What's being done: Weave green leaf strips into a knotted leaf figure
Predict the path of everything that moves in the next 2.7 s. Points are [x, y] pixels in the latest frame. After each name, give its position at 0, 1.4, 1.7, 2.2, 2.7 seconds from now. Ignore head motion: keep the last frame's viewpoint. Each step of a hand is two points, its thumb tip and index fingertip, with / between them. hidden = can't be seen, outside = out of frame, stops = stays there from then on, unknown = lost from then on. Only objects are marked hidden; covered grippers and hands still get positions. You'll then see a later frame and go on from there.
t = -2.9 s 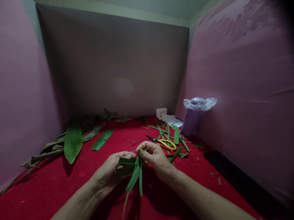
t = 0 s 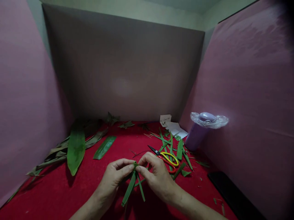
woven green leaf figure: [134, 175] [140, 163] [141, 165] [144, 169] [145, 167]
left hand: [136, 165]/[137, 163] [141, 159]/[139, 159] [142, 161]/[141, 162] [145, 166]/[146, 167] [145, 165]/[145, 165]
right hand: [138, 167]/[140, 169] [151, 159]/[147, 156] [147, 158]/[145, 161] [147, 163]/[147, 166] [146, 159]/[146, 163]

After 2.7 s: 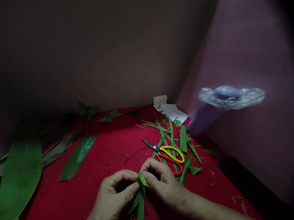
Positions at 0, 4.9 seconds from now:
right hand: [142, 172]/[143, 177] [144, 184]/[140, 179]

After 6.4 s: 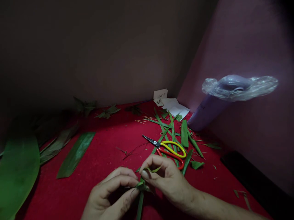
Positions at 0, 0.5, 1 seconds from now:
left hand: [137, 192]/[142, 192] [144, 192]/[137, 191] [142, 190]/[136, 194]

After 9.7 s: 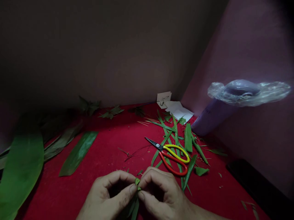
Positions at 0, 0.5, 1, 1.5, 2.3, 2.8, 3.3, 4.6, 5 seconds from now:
left hand: [139, 186]/[138, 188] [138, 188]/[137, 189] [143, 193]/[141, 194] [140, 187]/[136, 186] [138, 187]/[134, 182] unknown
right hand: [142, 195]/[142, 196] [142, 193]/[143, 193] [140, 192]/[143, 182] [144, 180]/[141, 188] [146, 185]/[146, 196] [146, 188]/[144, 195] [146, 187]/[144, 195] [142, 185]/[143, 193] [141, 184]/[143, 193]

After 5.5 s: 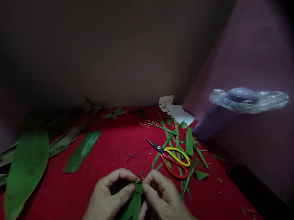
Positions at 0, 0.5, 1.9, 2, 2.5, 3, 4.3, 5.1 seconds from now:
left hand: [139, 185]/[136, 181] [141, 187]/[139, 181] [138, 185]/[134, 173] [138, 184]/[133, 173] [138, 187]/[135, 174] [140, 187]/[135, 174] [141, 190]/[139, 180] [142, 191]/[142, 181]
right hand: [142, 181]/[143, 191] [143, 180]/[144, 189] [145, 186]/[146, 197] [145, 187]/[145, 198] [145, 189]/[144, 200] [148, 179]/[141, 184] [147, 191]/[139, 187] [141, 192]/[142, 183]

